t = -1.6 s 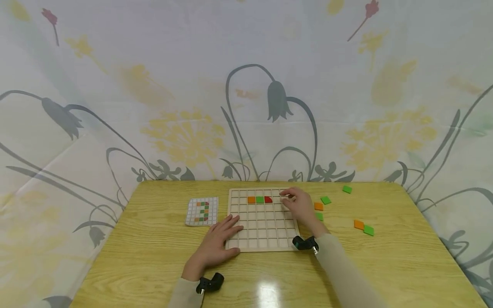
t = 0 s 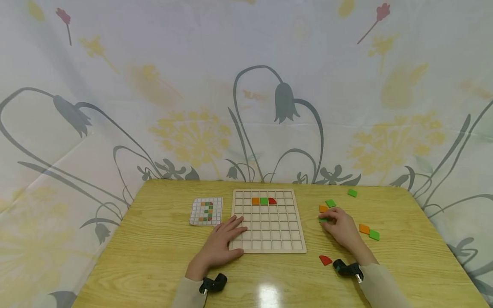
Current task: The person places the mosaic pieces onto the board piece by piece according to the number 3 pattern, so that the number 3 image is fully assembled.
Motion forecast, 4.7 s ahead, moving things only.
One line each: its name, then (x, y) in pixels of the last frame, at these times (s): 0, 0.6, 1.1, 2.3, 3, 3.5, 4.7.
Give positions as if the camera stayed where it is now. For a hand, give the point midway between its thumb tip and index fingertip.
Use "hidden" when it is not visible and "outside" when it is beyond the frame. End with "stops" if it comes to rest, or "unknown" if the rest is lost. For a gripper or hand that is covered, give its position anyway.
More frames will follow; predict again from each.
green square mosaic tile: (323, 222) (324, 221) (323, 219) (324, 218) (322, 217) (317, 215) (293, 215)
right hand: (322, 219) (323, 219) (323, 218) (323, 216) (321, 216) (316, 214) (293, 214)

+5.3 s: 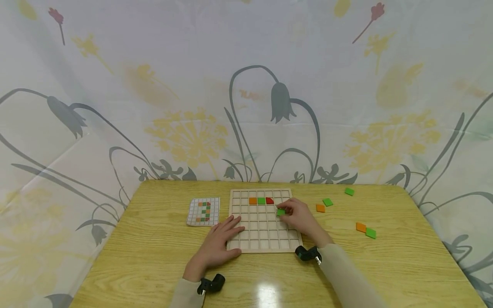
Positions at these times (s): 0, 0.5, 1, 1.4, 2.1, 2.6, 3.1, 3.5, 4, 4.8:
green square mosaic tile: (280, 213) (272, 210) stops
right hand: (280, 211) (273, 209) (271, 209) (273, 208) (272, 209) (272, 209) (274, 207) (276, 206) (286, 205) (315, 207)

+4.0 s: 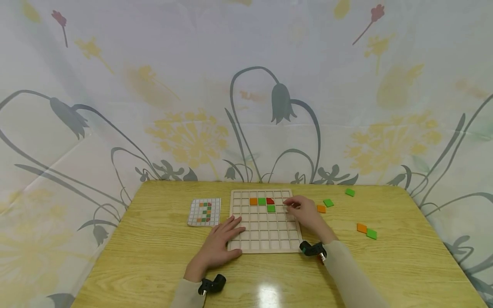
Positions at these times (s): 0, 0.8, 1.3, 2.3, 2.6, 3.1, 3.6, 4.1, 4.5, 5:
right hand: (287, 205) (316, 207) (323, 211) stops

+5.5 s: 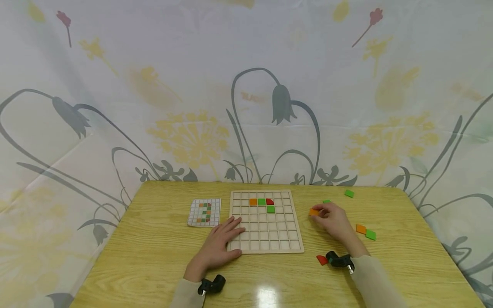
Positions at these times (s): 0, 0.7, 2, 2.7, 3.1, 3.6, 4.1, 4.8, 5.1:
orange square mosaic tile: (313, 212) (295, 218) (272, 217) stops
right hand: (313, 212) (295, 218) (273, 217) (273, 216) (273, 217) (275, 215) (290, 208) (322, 200) (327, 199)

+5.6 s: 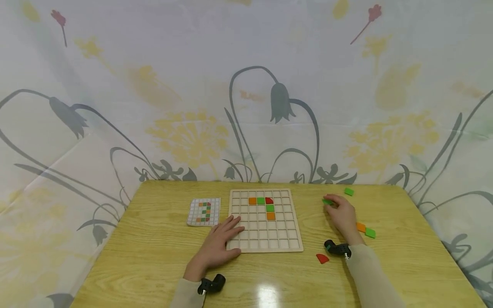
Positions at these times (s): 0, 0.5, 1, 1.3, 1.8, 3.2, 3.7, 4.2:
green square mosaic tile: (327, 202) (328, 202) (327, 203) (327, 203) (327, 205) (321, 202) (306, 205) (287, 208)
right hand: (326, 200) (326, 200) (327, 202) (326, 203) (326, 203) (321, 202) (304, 205) (286, 208)

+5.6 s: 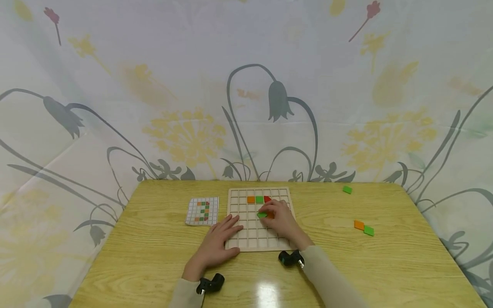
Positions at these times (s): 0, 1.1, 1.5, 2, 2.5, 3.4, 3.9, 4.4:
right hand: (262, 216) (262, 216) (262, 215) (263, 214) (263, 213) (290, 208) (332, 211) (366, 222)

